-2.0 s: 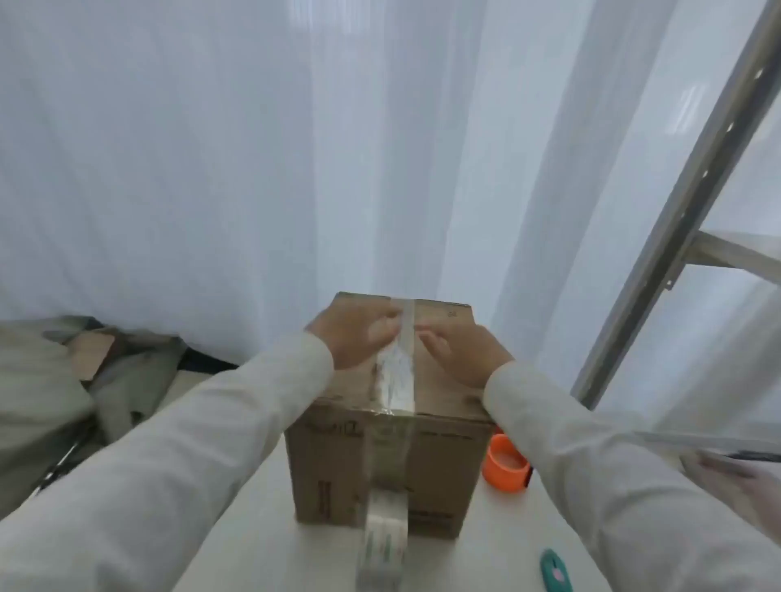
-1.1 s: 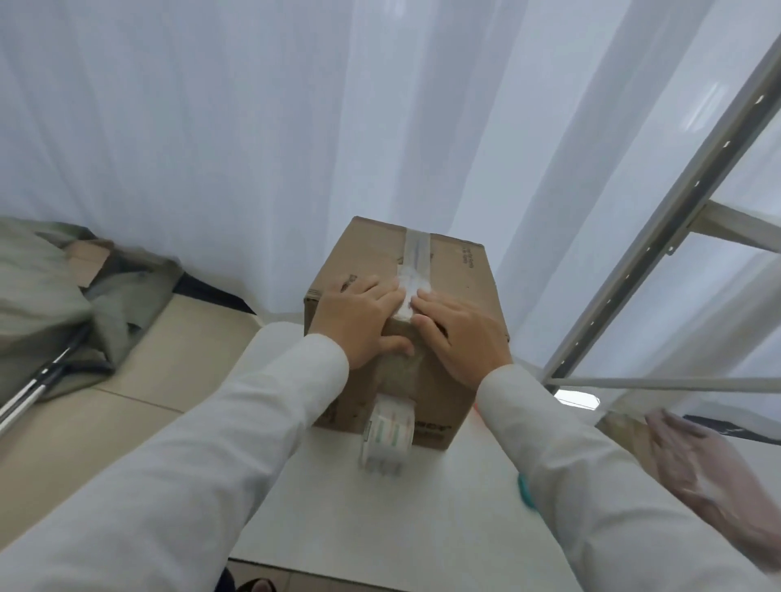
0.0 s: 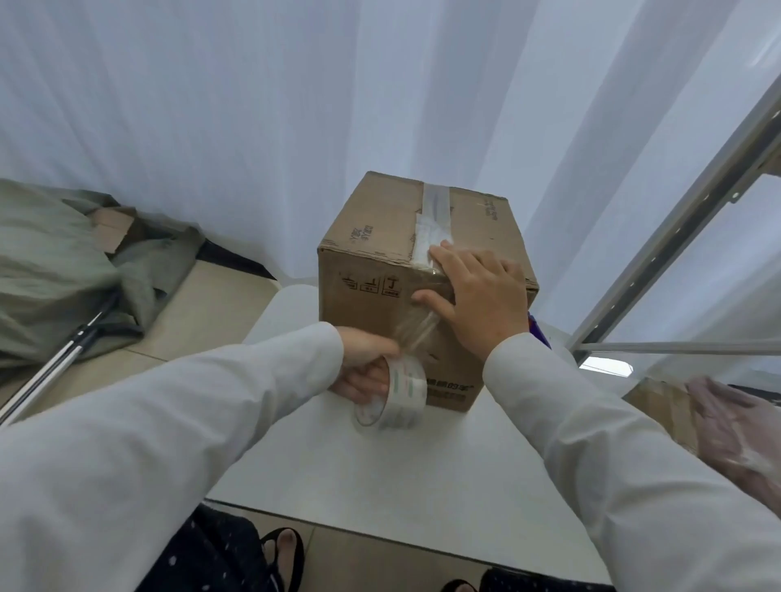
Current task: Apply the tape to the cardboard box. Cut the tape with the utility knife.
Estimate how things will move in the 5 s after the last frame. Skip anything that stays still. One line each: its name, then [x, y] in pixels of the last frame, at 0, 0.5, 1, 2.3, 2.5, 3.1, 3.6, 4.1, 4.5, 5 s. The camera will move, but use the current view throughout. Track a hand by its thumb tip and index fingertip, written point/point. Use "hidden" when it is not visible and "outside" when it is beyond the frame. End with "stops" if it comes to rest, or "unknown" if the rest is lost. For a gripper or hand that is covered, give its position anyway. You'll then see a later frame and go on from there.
clear packing tape roll: [393, 393] [405, 397] [409, 401] [401, 404] [407, 403] [402, 400] [404, 403] [402, 403] [406, 403] [411, 404]
small teal utility knife: [556, 452] [556, 452] [556, 452] [556, 452] [556, 452] [556, 452] [549, 447] [531, 438] [457, 357] [423, 338]
left hand: [401, 357]/[392, 371] [407, 352]/[399, 380] [420, 342]/[403, 376] [421, 350]/[409, 384] [421, 351]/[410, 380] [417, 349]/[404, 378] [416, 363]/[427, 377] [419, 338]/[429, 371] [417, 341]/[424, 365] [420, 345]/[437, 369]
right hand: [414, 289]/[434, 248] [407, 302]/[431, 244] [412, 309]/[437, 252] [416, 329]/[437, 258] [417, 334]/[442, 270] [565, 359]/[575, 375] [550, 448]/[567, 446] [526, 442]/[535, 430] [452, 355]/[436, 338] [416, 330]/[420, 322]

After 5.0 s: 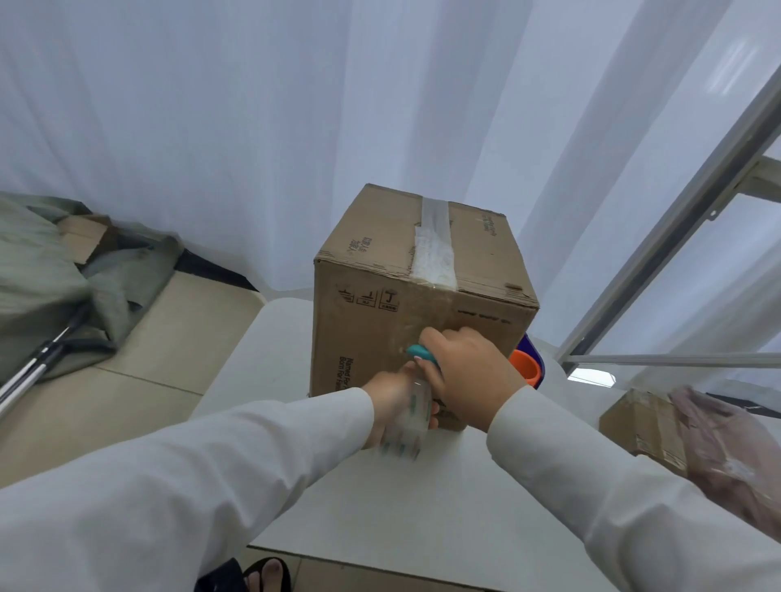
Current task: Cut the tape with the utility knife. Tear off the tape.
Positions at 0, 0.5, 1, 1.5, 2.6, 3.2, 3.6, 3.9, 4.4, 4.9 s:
clear packing tape roll: [408, 424] [408, 427] [405, 428] [364, 432] [407, 462] [417, 468] [434, 464] [447, 454] [445, 450] [440, 459]
small teal utility knife: [422, 355] [401, 359] [411, 360] [458, 386] [464, 436] [474, 442] [480, 446] [486, 450] stops
left hand: [417, 362]/[434, 386] [412, 386]/[430, 390] [418, 390]/[432, 395] [379, 391]/[386, 416] [421, 446]/[423, 410] [437, 448]/[433, 412] [449, 439]/[445, 400] [464, 432]/[463, 400] [467, 414]/[449, 359] [428, 406]/[428, 420]
right hand: [415, 348]/[418, 339] [414, 364]/[400, 335] [422, 382]/[411, 346] [453, 392]/[449, 375] [426, 425]/[416, 409] [439, 419]/[429, 415] [448, 397]/[448, 411] [483, 369]/[480, 376] [441, 440]/[431, 445] [429, 453]/[422, 447]

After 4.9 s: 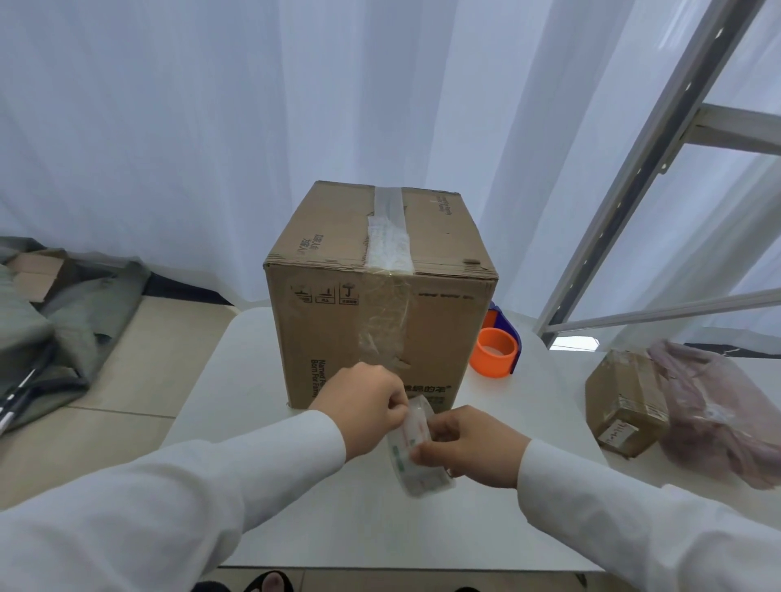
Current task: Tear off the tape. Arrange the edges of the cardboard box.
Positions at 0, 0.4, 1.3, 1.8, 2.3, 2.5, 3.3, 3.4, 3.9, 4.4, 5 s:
clear packing tape roll: [417, 449] [424, 446] [450, 464] [448, 466] [459, 413] [456, 409] [474, 395] [475, 388] [503, 387] [519, 423] [502, 390]
left hand: [398, 397]/[402, 412] [411, 419]/[391, 412] [411, 411]/[389, 424] [458, 428]/[426, 420] [440, 354]/[415, 380] [452, 356]/[467, 410] [450, 345]/[480, 390] [450, 346]/[485, 384] [419, 400]/[435, 389] [372, 300]/[354, 231] [360, 292]/[354, 260]
right hand: [404, 445]/[399, 439] [409, 447]/[412, 454] [430, 429]/[419, 441] [428, 363]/[415, 407] [451, 374]/[437, 381] [444, 372]/[429, 382] [482, 387]/[436, 363] [493, 371]/[436, 361] [510, 343]/[495, 348] [494, 388]/[510, 399] [382, 384]/[399, 323]

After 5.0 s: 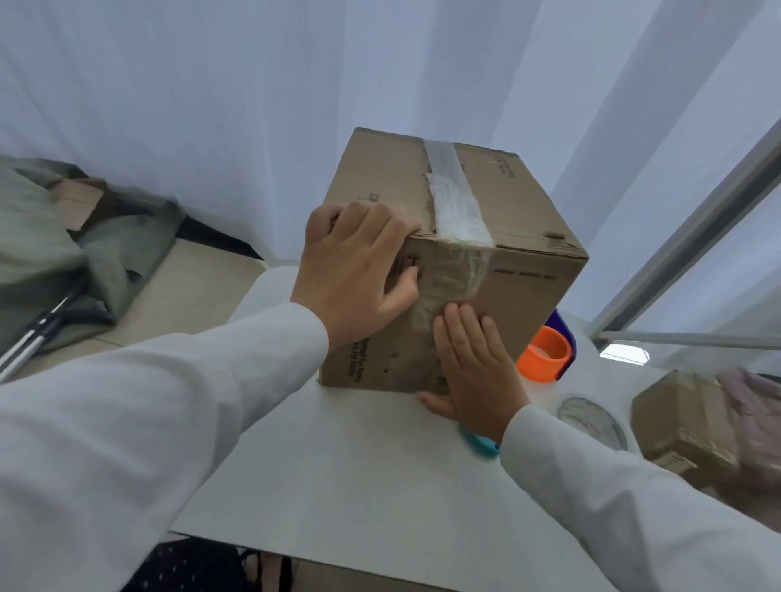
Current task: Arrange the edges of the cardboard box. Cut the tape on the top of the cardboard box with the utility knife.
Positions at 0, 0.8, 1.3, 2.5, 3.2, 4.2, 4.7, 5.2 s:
clear packing tape roll: [592, 428] [592, 428] [592, 428] [592, 428] [592, 428] [586, 437] [538, 414] [550, 418]
small teal utility knife: [481, 443] [481, 443] [481, 443] [481, 443] [481, 443] [481, 443] [481, 443] [457, 433]
left hand: [409, 265]/[406, 225] [385, 263]/[401, 223] [377, 264]/[400, 222] [378, 257]/[397, 226] [390, 265]/[401, 228] [408, 245]/[401, 226] [404, 223]/[397, 229] [406, 225]/[399, 227]
right hand: [416, 373]/[445, 307] [383, 388]/[406, 307] [375, 323]/[365, 324] [414, 343]/[393, 360] [398, 181]/[427, 173] [558, 465]/[580, 409] [512, 448]/[520, 382] [463, 427]/[469, 420]

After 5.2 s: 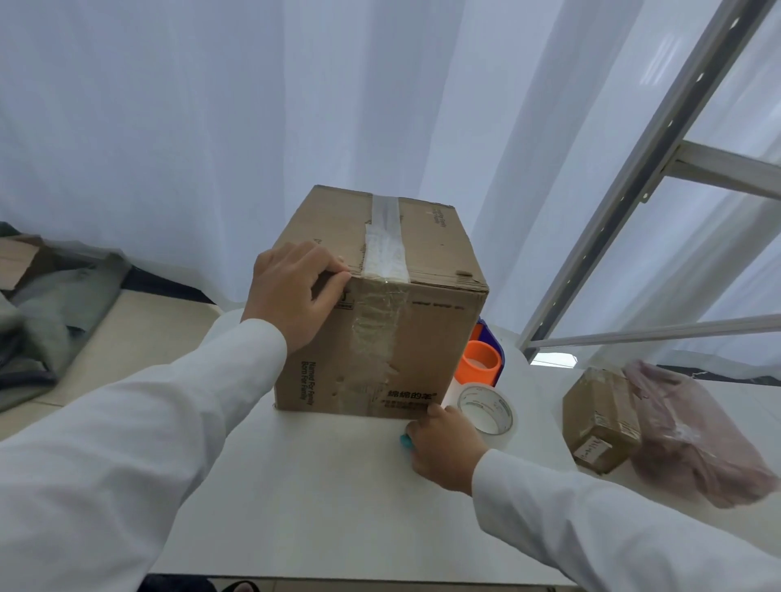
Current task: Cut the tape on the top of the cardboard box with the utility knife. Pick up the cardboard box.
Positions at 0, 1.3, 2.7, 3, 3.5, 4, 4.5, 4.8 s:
small teal utility knife: [409, 442] [536, 283] [554, 364] [542, 456] [540, 460] stops
left hand: [345, 268]/[340, 270] [398, 342]/[400, 263] [432, 402]/[449, 345] [456, 505]/[438, 489] [420, 468]/[405, 458] [451, 454]/[428, 448] [449, 446]/[430, 445] [449, 447]/[429, 448]
right hand: [413, 436]/[418, 430] [549, 271]/[532, 256] [551, 364]/[554, 356] [534, 452]/[543, 449] [480, 444]/[469, 416] [500, 456]/[481, 425] [508, 441]/[489, 418] [498, 444]/[480, 414]

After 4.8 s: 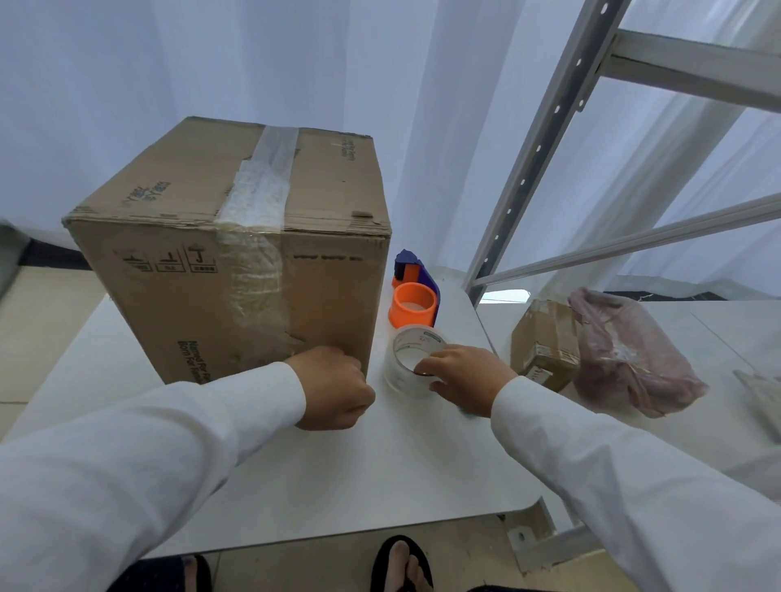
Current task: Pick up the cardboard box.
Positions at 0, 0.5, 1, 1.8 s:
small teal utility knife: [466, 400] [467, 390] [459, 385] [448, 397]
left hand: [368, 397]/[350, 400] [368, 395]/[349, 398] [367, 399]/[348, 402] [114, 199]/[150, 228]
right hand: [427, 386]/[410, 359] [461, 403]/[471, 377] [444, 394]/[474, 383] [346, 202]/[380, 180]

